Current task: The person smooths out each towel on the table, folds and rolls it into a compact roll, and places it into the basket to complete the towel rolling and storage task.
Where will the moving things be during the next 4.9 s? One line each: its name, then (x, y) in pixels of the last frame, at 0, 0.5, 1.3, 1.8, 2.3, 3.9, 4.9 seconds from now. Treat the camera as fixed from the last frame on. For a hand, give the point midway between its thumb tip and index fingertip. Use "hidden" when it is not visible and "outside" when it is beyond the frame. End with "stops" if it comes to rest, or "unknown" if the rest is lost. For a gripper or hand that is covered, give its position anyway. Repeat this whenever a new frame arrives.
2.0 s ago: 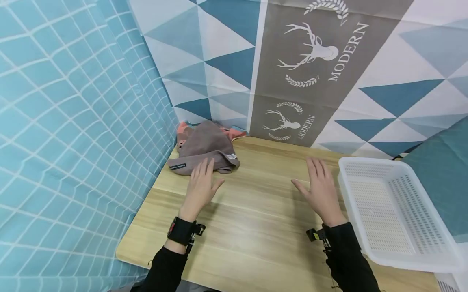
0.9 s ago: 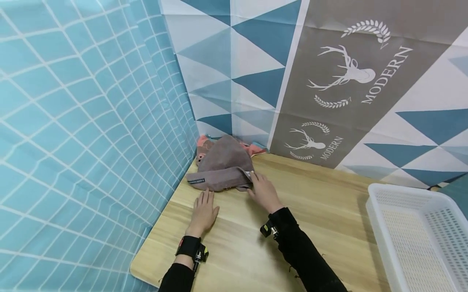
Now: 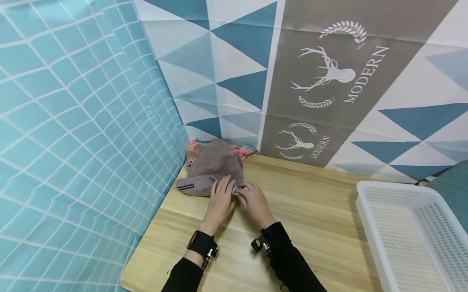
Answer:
gray-brown towel: (215, 168) (221, 174) (239, 209) (253, 227) (231, 222) (252, 234) (262, 217)
left hand: (229, 192) (239, 191) (241, 219) (249, 280) (169, 190) (122, 170) (180, 171)
right hand: (232, 193) (241, 189) (247, 190) (279, 183) (306, 198) (410, 231) (338, 198)

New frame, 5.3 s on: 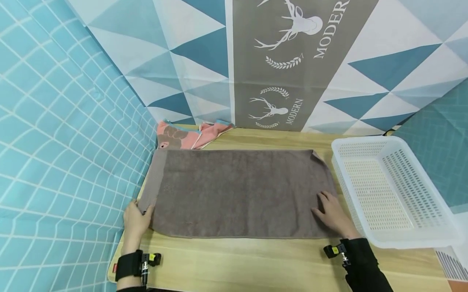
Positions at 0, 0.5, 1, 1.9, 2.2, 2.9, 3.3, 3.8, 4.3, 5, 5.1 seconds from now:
gray-brown towel: (241, 193) (241, 193) (239, 193) (239, 191) (239, 183) (236, 174) (235, 169) (239, 165) (241, 165) stops
left hand: (136, 203) (137, 216) (123, 221) (128, 208) (118, 201) (127, 163) (131, 154) (165, 160) (166, 174) (160, 177) (161, 176)
right hand: (313, 201) (326, 209) (332, 217) (324, 217) (334, 208) (330, 174) (325, 158) (298, 162) (305, 169) (321, 178) (324, 179)

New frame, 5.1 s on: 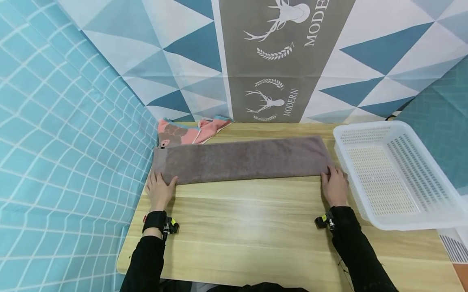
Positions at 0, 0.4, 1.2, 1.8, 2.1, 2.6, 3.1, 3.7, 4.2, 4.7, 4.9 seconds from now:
gray-brown towel: (242, 160) (239, 160) (232, 161) (233, 161) (233, 161) (233, 163) (229, 164) (226, 164) (231, 167) stops
left hand: (162, 175) (166, 174) (286, 154) (290, 158) (292, 157) (294, 153) (282, 152) (279, 154) (287, 156) (276, 151) (279, 155)
right hand: (324, 170) (325, 171) (299, 166) (297, 168) (301, 170) (296, 171) (288, 170) (288, 172) (286, 173) (285, 174) (283, 177)

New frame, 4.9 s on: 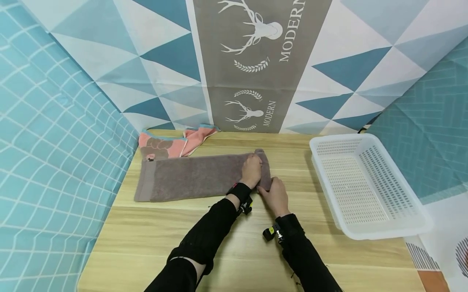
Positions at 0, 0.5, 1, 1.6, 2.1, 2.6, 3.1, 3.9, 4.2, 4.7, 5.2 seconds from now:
gray-brown towel: (208, 176) (212, 179) (211, 180) (208, 180) (213, 181) (214, 182) (212, 182) (215, 184) (225, 183) stops
left hand: (258, 164) (261, 161) (257, 170) (247, 164) (254, 162) (248, 161) (246, 164) (245, 171) (254, 172) (252, 174) (247, 173)
right hand: (261, 185) (263, 183) (252, 185) (250, 188) (253, 187) (247, 186) (249, 186) (250, 185) (259, 186) (250, 187) (256, 188)

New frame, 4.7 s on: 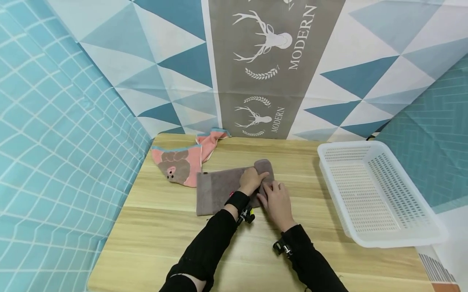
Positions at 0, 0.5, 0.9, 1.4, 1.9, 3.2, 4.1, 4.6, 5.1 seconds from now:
gray-brown towel: (234, 185) (232, 186) (235, 185) (238, 186) (242, 186) (248, 182) (250, 180) (248, 187) (249, 198)
left hand: (261, 178) (255, 177) (257, 175) (260, 181) (252, 180) (264, 176) (252, 175) (251, 166) (248, 185)
right hand: (259, 190) (264, 192) (262, 191) (259, 193) (257, 191) (261, 187) (247, 190) (254, 193) (257, 196)

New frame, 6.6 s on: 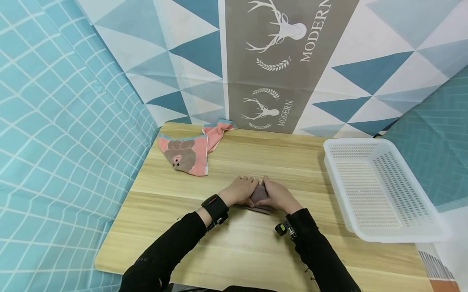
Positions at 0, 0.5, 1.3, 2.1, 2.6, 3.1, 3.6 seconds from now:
gray-brown towel: (258, 195) (272, 191) (325, 172) (372, 192) (375, 201) (365, 202) (367, 201)
left hand: (251, 197) (265, 197) (317, 175) (367, 195) (366, 205) (362, 214) (362, 204)
right hand: (255, 197) (270, 194) (324, 175) (375, 196) (374, 205) (366, 211) (371, 207)

